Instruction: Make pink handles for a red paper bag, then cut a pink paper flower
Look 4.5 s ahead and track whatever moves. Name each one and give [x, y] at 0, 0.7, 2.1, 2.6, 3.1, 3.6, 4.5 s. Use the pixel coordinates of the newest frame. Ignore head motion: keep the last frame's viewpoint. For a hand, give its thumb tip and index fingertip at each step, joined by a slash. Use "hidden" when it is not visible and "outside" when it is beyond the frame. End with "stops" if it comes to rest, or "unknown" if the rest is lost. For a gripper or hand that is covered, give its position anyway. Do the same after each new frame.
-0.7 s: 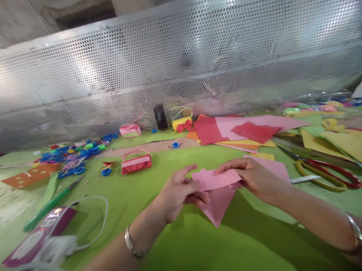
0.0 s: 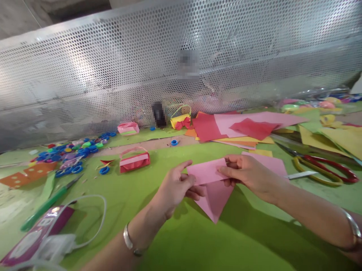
pink paper sheet with folds: [208, 172] [209, 188] [219, 183] [220, 144] [214, 152] [215, 190] [234, 213]
left hand: [196, 178]/[190, 163] [212, 189]/[207, 180] [203, 185]/[201, 199] unknown
right hand: [213, 171]/[221, 174] [214, 181]/[220, 182] [221, 172]/[233, 182] [227, 143]/[240, 153] [223, 156]/[231, 164] [214, 173]/[212, 180] [213, 180]/[213, 191]

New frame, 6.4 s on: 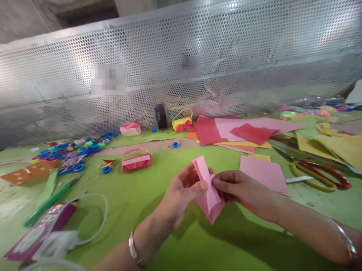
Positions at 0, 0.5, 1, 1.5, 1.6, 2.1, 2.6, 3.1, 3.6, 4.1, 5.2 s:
pink paper sheet with folds: [206, 184] [204, 185] [207, 184] [208, 190] [209, 190] [211, 176] [210, 177] [210, 183] [210, 191] [209, 195] [211, 191]
left hand: [211, 183]/[209, 168] [212, 182]/[211, 173] [205, 190]/[206, 175] [212, 187]/[208, 181] [211, 187]/[208, 180] [198, 169]/[207, 174] [202, 181]/[204, 174] [201, 180]/[206, 181] [208, 191]/[212, 196] [207, 196]/[213, 203] [208, 183]/[208, 193]
right hand: [210, 181]/[214, 191] [213, 194]/[205, 183] [226, 192]/[219, 200] [226, 195]/[207, 196] [225, 193]/[209, 195] [216, 173]/[224, 182] [217, 172]/[216, 160] [221, 176]/[217, 178] [220, 187]/[219, 197] [214, 193]/[217, 200] [212, 192]/[214, 192]

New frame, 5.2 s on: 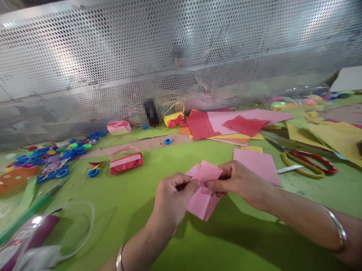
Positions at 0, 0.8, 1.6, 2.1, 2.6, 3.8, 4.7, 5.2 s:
pink paper sheet with folds: [204, 190] [200, 191] [163, 167] [172, 175] [175, 173] [193, 180] [196, 179] [194, 184]
pink paper square with diagonal creases: [213, 203] [213, 203] [198, 186] [202, 182] hidden [247, 137] stops
left hand: [201, 181]/[201, 191] [202, 184]/[191, 200] [154, 154]/[151, 151] [167, 162]/[166, 162] [165, 163]/[167, 159] [183, 162]/[182, 160] [186, 175]/[176, 158] [197, 182]/[197, 174]
right hand: [204, 191]/[207, 191] [210, 169]/[214, 180] [212, 206]/[206, 204] [215, 197]/[213, 202] unknown

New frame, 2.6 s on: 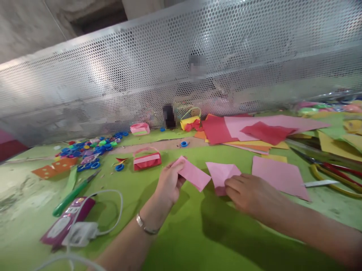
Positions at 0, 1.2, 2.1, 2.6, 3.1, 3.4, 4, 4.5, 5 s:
pink paper sheet with folds: [192, 173] [211, 181] [213, 180] [211, 185] [217, 186] [218, 184] [218, 181] [218, 182] [211, 188]
left hand: [183, 163]/[184, 159] [203, 163]/[200, 161] [203, 176]/[193, 159] [215, 183]/[214, 176] [214, 186]/[213, 180] [213, 185]/[211, 179] [218, 189]/[215, 183] [217, 189]/[215, 185] [210, 171]/[216, 179]

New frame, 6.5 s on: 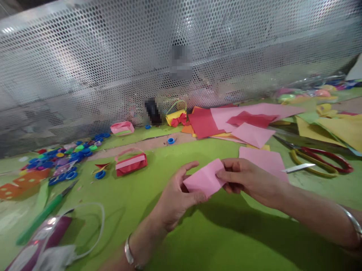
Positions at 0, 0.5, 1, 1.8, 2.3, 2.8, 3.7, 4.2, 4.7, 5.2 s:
pink paper sheet with folds: [206, 179] [209, 189] [201, 182] [213, 187] [205, 180] [202, 183] [187, 169] [183, 170] [183, 171] [197, 180]
scissors with red and yellow handles: [310, 158] [310, 158] [310, 158] [310, 158] [310, 158] [310, 158] [317, 156] [293, 148] [259, 136] [226, 173]
left hand: [211, 197]/[196, 165] [216, 198]/[205, 168] [211, 189]/[206, 183] [215, 195]/[215, 197] [217, 191]/[218, 194] [207, 193]/[208, 196] [191, 177]/[190, 172] [192, 176]/[190, 173] [193, 177]/[190, 174] [208, 189]/[205, 181]
right hand: [213, 176]/[215, 179] [209, 184]/[207, 180] [211, 185]/[211, 191] [213, 175]/[219, 186] [207, 189]/[224, 198] [207, 191]/[220, 198] [325, 153]/[322, 159] unknown

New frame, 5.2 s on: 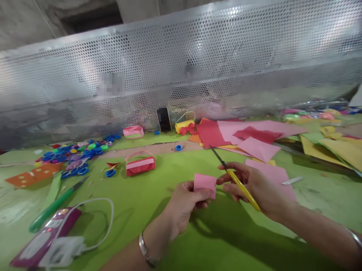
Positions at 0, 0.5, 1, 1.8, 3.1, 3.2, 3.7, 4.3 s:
pink paper sheet with folds: [205, 185] [208, 189] [210, 184] [211, 191] [211, 189] [212, 190] [206, 182] [204, 182]
scissors with red and yellow handles: [235, 179] [240, 180] [236, 183] [233, 186] [231, 184] [231, 185] [231, 186] [227, 192]
left hand: [215, 194]/[212, 187] [207, 191]/[211, 184] [197, 184]/[201, 165] [215, 189]/[209, 170] [215, 200]/[212, 174] [214, 202]/[216, 175] [214, 183]/[214, 192] [220, 191]/[216, 190]
right hand: [218, 186]/[219, 171] [222, 180]/[221, 168] [218, 185]/[220, 171] [222, 189]/[221, 175] [220, 183]/[222, 170] [219, 185]/[222, 172] [216, 186]/[222, 172] [214, 189]/[213, 175]

